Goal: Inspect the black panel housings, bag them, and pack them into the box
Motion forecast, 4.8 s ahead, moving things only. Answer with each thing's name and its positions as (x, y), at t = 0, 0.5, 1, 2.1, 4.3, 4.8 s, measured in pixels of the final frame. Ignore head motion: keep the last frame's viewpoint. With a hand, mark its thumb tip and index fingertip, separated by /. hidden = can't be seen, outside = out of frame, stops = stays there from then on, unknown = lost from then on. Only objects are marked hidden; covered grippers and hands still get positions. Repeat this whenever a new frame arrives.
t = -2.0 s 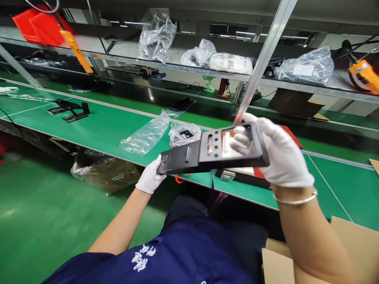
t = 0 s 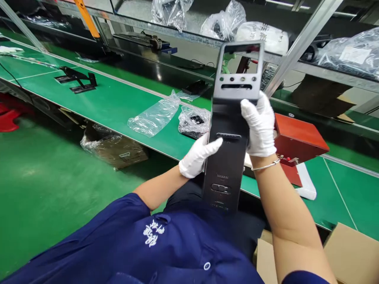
black panel housing: (233, 126) (205, 109) (190, 99) (178, 95) (250, 166) (252, 169)
clear plastic bag: (154, 116) (154, 116) (154, 116) (154, 116) hidden (160, 110)
left hand: (220, 142)/(224, 133) (211, 123)/(205, 118) (203, 118)/(195, 113) (192, 113)/(184, 110) unknown
right hand: (246, 99)/(248, 89) (218, 159)/(230, 140) (220, 163)/(230, 152) (227, 158)/(237, 144) (313, 175)/(308, 185) (306, 184)/(304, 192)

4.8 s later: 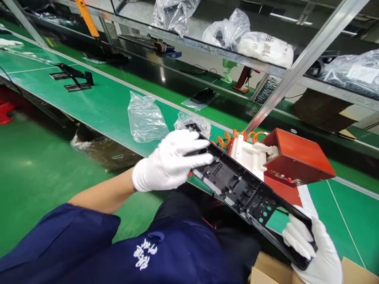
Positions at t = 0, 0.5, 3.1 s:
black panel housing: (249, 196) (252, 199) (209, 191)
left hand: (187, 165)/(205, 159) (194, 170)/(209, 167) unknown
right hand: (311, 217)/(308, 226) (314, 224)/(309, 233) (254, 234)/(263, 216)

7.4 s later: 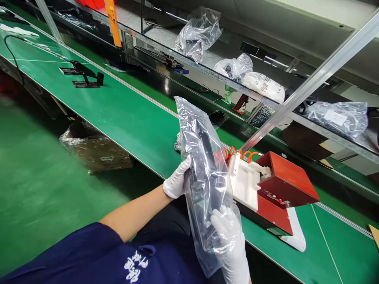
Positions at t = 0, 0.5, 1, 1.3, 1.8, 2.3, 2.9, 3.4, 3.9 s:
black panel housing: (204, 180) (215, 185) (219, 175) (271, 169) outside hidden hidden hidden hidden
clear plastic bag: (204, 183) (217, 186) (216, 166) (270, 164) outside hidden hidden hidden hidden
left hand: (190, 154)/(203, 158) (210, 187)/(214, 170) (217, 177)/(210, 157) (246, 231)/(236, 171) outside outside outside outside outside
right hand: (210, 225)/(207, 218) (218, 231)/(216, 216) unknown

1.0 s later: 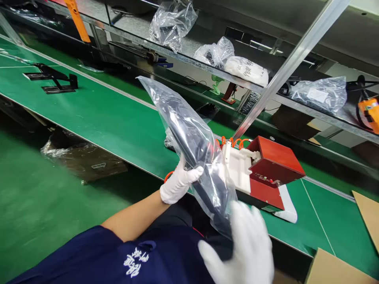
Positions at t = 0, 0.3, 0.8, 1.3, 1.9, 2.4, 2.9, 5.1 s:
black panel housing: (195, 162) (241, 148) outside hidden hidden outside outside hidden
clear plastic bag: (192, 154) (240, 143) outside hidden hidden outside outside hidden
left hand: (205, 167)/(198, 148) (235, 212)/(223, 158) outside outside/(231, 269) outside/(233, 279) outside/(233, 277) (243, 279)/(231, 268) unknown

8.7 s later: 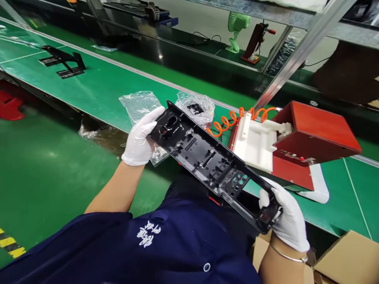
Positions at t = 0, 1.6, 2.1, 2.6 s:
black panel housing: (213, 166) (233, 175) (215, 160) (205, 150)
left hand: (158, 121)/(162, 109) (150, 114)/(163, 123) (145, 122)/(144, 135) (166, 127)/(165, 133)

